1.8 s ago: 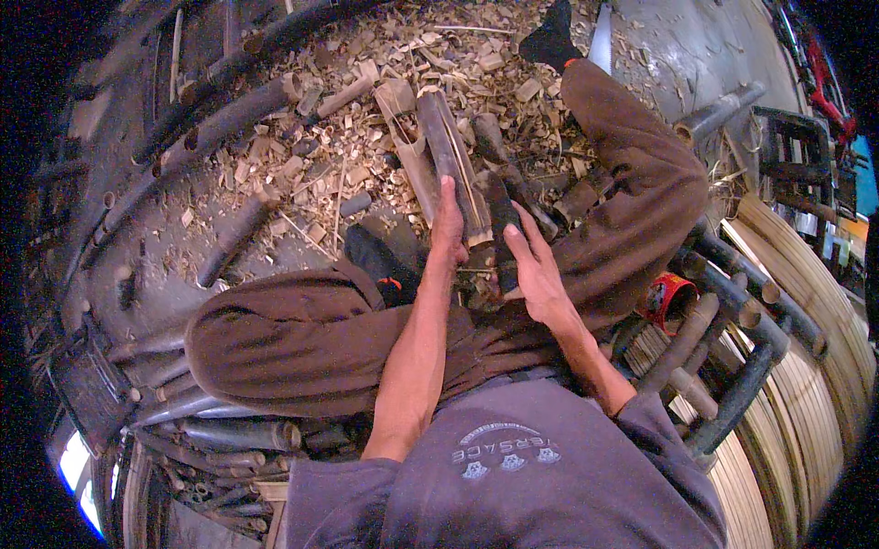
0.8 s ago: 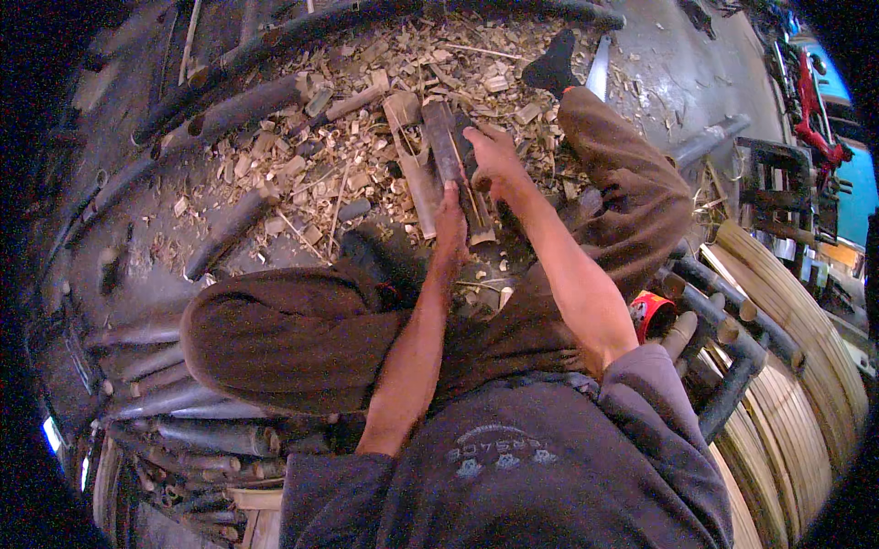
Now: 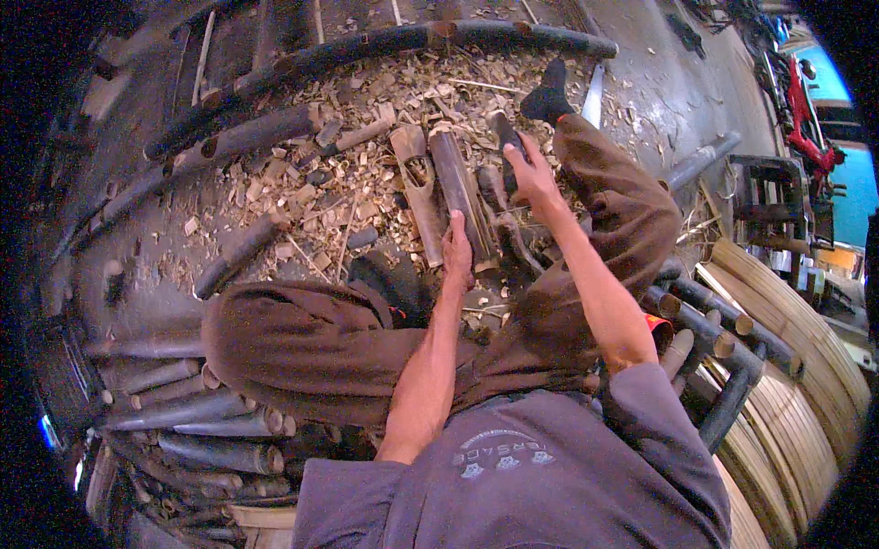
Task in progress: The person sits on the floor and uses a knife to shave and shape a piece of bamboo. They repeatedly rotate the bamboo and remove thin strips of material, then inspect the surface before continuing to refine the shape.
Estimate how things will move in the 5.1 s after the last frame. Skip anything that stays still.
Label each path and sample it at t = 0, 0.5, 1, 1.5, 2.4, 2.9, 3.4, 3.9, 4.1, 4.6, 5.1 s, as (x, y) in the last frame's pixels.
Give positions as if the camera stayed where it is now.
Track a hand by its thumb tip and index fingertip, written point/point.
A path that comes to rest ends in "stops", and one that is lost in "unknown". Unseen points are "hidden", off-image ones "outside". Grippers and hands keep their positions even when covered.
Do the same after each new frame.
split dark bamboo piece: (459, 196) (445, 183) (426, 164) (424, 160) (425, 161) (450, 213) (459, 213) stops
black-handled knife: (510, 145) (505, 188) (503, 210) (496, 196) (482, 233) (547, 165) (477, 213) (461, 169) (493, 206) (484, 205) (494, 184)
left hand: (455, 211)/(466, 219) (441, 200)/(463, 204) (414, 187)/(438, 193) (416, 192)/(445, 201) (420, 201)/(431, 197) (445, 218)/(455, 224) (449, 222)/(465, 226) (454, 222)/(473, 227) (447, 226)/(477, 228) (452, 227)/(471, 223) (453, 230)/(468, 238)
right hand: (506, 150)/(519, 135) (514, 206)/(523, 174) (500, 237)/(515, 199) (472, 236)/(480, 212) (466, 227)/(471, 219) (547, 187)/(574, 154) (476, 223)/(491, 206) (463, 170)/(476, 165) (509, 187)/(491, 201) (496, 194)/(475, 207) (500, 172)/(492, 173)

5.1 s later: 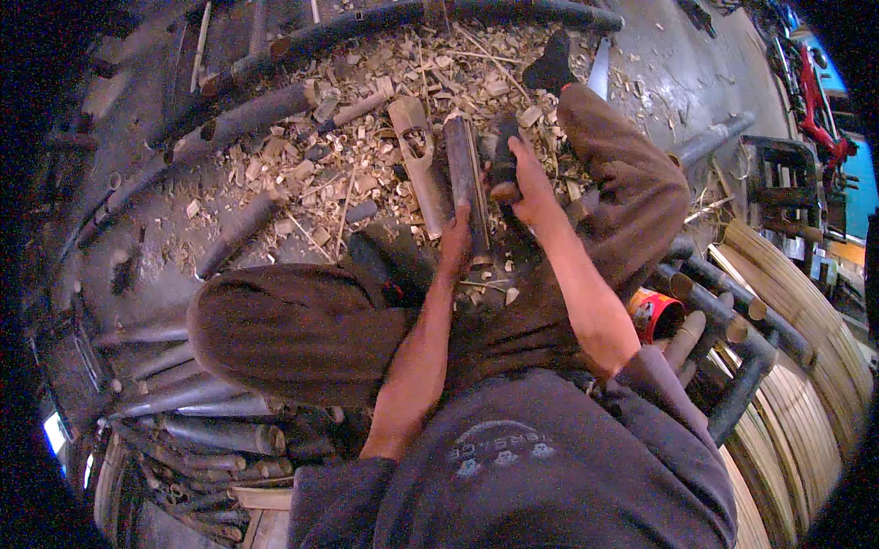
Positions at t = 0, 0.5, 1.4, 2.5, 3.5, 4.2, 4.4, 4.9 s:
split dark bamboo piece: (468, 187) (474, 175) (458, 185) (485, 195) (478, 199) (469, 192) (460, 193) (325, 181)
black-handled knife: (504, 154) (498, 202) (487, 132) (511, 214) (462, 140) (457, 132) (490, 97) (474, 183)
left hand: (460, 201)/(477, 210) (479, 200)/(483, 223) (465, 193)/(467, 208) (451, 183)/(487, 197) (455, 177)/(477, 174) (449, 175)/(473, 174) (454, 173)/(473, 185) (356, 161)/(345, 168)
right hand: (510, 142)/(501, 143) (507, 193)/(505, 183) (506, 118)/(496, 128) (528, 235)/(532, 197) (466, 150)/(465, 125) (458, 140)/(459, 119) (491, 118)/(501, 98) (474, 202)/(474, 170)

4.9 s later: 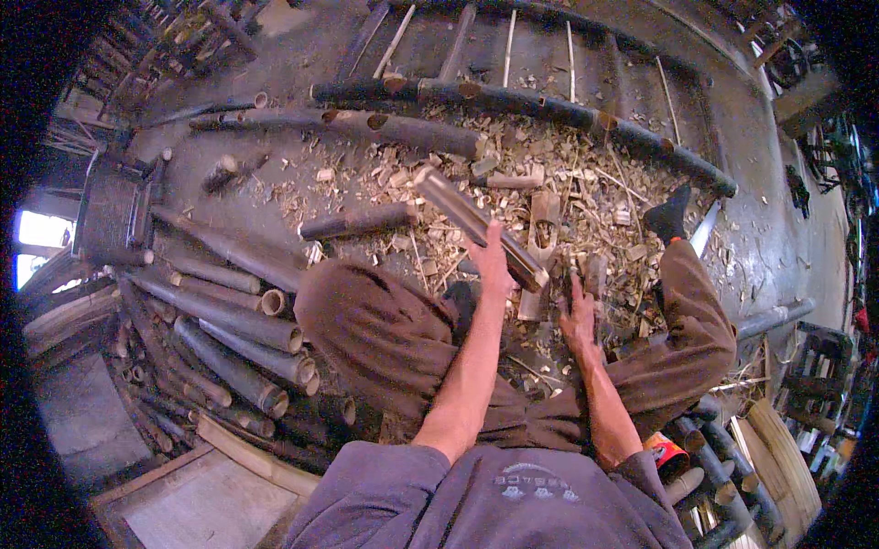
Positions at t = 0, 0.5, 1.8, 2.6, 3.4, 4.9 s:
split dark bamboo piece: (479, 226) (401, 175) (418, 176) stops
black-handled knife: (569, 285) (562, 260) (569, 292) stops
dark bamboo tube: hidden hidden (721, 337) (533, 230) stops
hand saw: (706, 229) (706, 229) (706, 229) (706, 229) (724, 266) (616, 236)
left hand: (496, 222)/(480, 222) (454, 201)/(445, 178) (577, 224)/(584, 191) (495, 249)/(506, 213) (563, 251)/(571, 221) (579, 234)/(569, 221)
right hand: (565, 301)/(578, 275) (557, 301)/(564, 279) (700, 379)/(721, 380) (676, 295)/(680, 288) (686, 301)/(688, 299) (602, 300)/(617, 284)

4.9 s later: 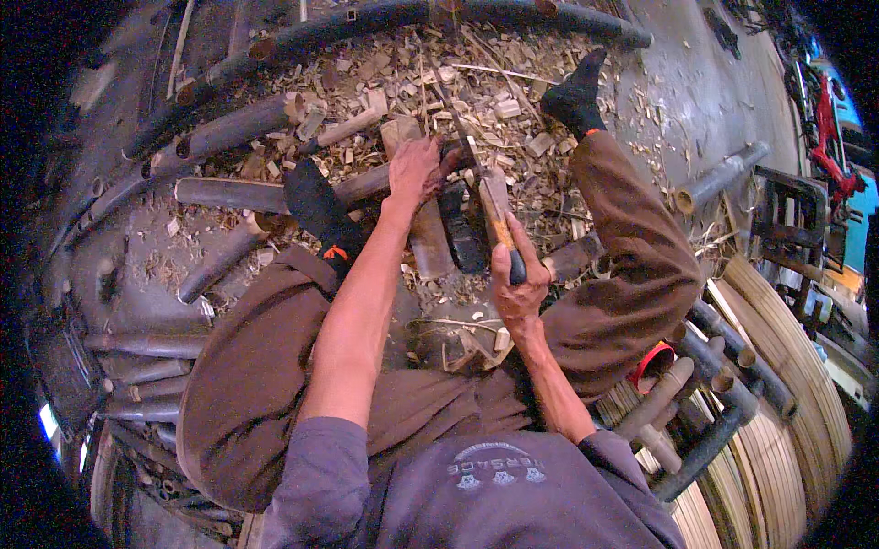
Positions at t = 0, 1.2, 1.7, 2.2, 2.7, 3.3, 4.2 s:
hand saw: (479, 172) (472, 172) (489, 227) (484, 205) (483, 204) (540, 200) (557, 194)
left hand: (451, 155)/(434, 143) (431, 156)/(431, 138) (433, 168)/(434, 141) (447, 172)/(437, 142) (438, 167)/(433, 141) (448, 170)/(436, 139) (439, 176)/(407, 145)
right hand: (497, 248)/(513, 216) (494, 261)/(504, 229) (526, 333)/(535, 298) (512, 291)/(521, 256) (509, 306)/(521, 271) (572, 301)/(577, 260) (589, 296)/(594, 258)

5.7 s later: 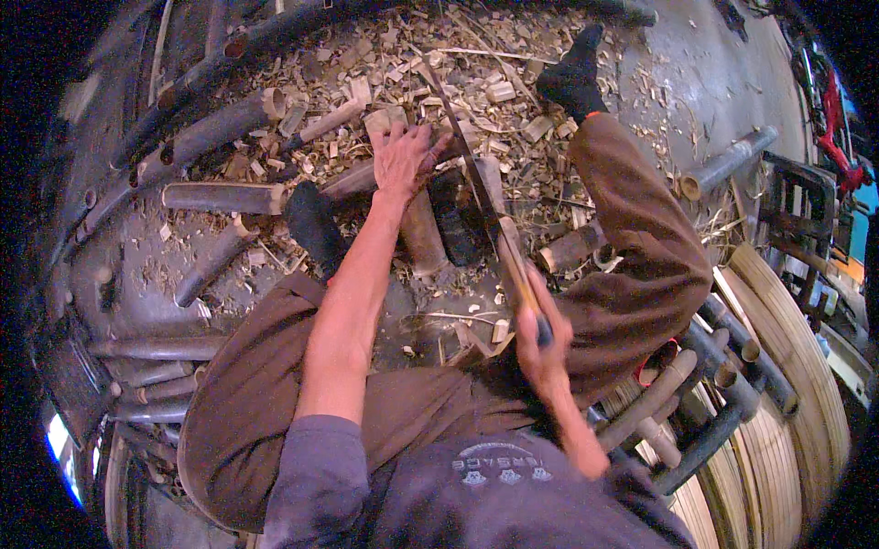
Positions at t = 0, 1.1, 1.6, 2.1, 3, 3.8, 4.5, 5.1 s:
black-handled knife: (456, 224) (456, 224) (456, 224) (456, 224) (456, 224) (456, 224) (460, 222) (345, 135)
dark bamboo tube: (378, 173) (377, 175) (371, 177) (377, 168) (391, 187) (418, 182) (383, 217) (383, 217)
hand saw: (481, 195) (457, 143) (465, 189) (482, 214) (692, 367) (676, 237) stops
wooden club mallet: (499, 206) (499, 206) (499, 206) (499, 206) (499, 206) (499, 206) (554, 237) (797, 383)
left hand: (448, 141)/(426, 134) (432, 163)/(427, 136) (430, 159)/(425, 137) (431, 166)/(427, 141) (418, 172)/(400, 122) (411, 173)/(401, 136) (461, 245)/(489, 233) (357, 79)/(347, 61)
right hand: (523, 300)/(533, 265) (504, 247)/(515, 213) (514, 295)/(525, 260) (529, 337)/(538, 302) (673, 288)/(695, 272) (530, 302)/(548, 266) (590, 300)/(595, 280) (810, 389)/(803, 346)

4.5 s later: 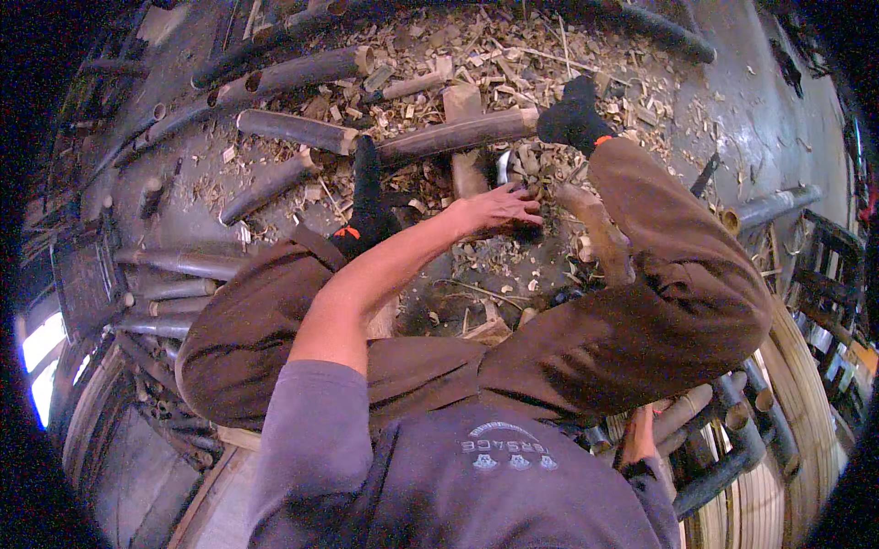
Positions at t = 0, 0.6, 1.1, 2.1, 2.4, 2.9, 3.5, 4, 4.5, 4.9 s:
black-handled knife: (515, 196) (440, 70) (410, 91) (460, 95) (468, 100) (437, 93) (364, 112) (247, 45) (226, 56) (258, 46)
dark bamboo tube: (457, 137) (457, 137) (457, 137) (457, 137) (457, 137) (457, 137) (457, 137) (436, 130) (425, 80) (424, 138)
wooden club mallet: (599, 229) (817, 390) (808, 261) (732, 171) (591, 101) (612, 104) (559, 193) (548, 203) (539, 212) (532, 219)
left hand: (511, 225)/(539, 218) (456, 37)/(448, 25) (441, 81)/(430, 67) (488, 110)/(475, 83) (484, 123)/(488, 86) (463, 120)/(464, 91) (391, 111)/(390, 92) (276, 46)/(279, 19) (256, 36)/(248, 16) (296, 30)/(278, 7)
right hand: (622, 306)/(629, 290) (828, 408)/(823, 364) (759, 301)/(755, 280) (622, 160)/(654, 135) (558, 135)/(618, 107) (564, 154)/(635, 126) (555, 258)/(594, 217) (434, 160)/(430, 123) (463, 61)/(473, 73) (457, 123)/(464, 145)

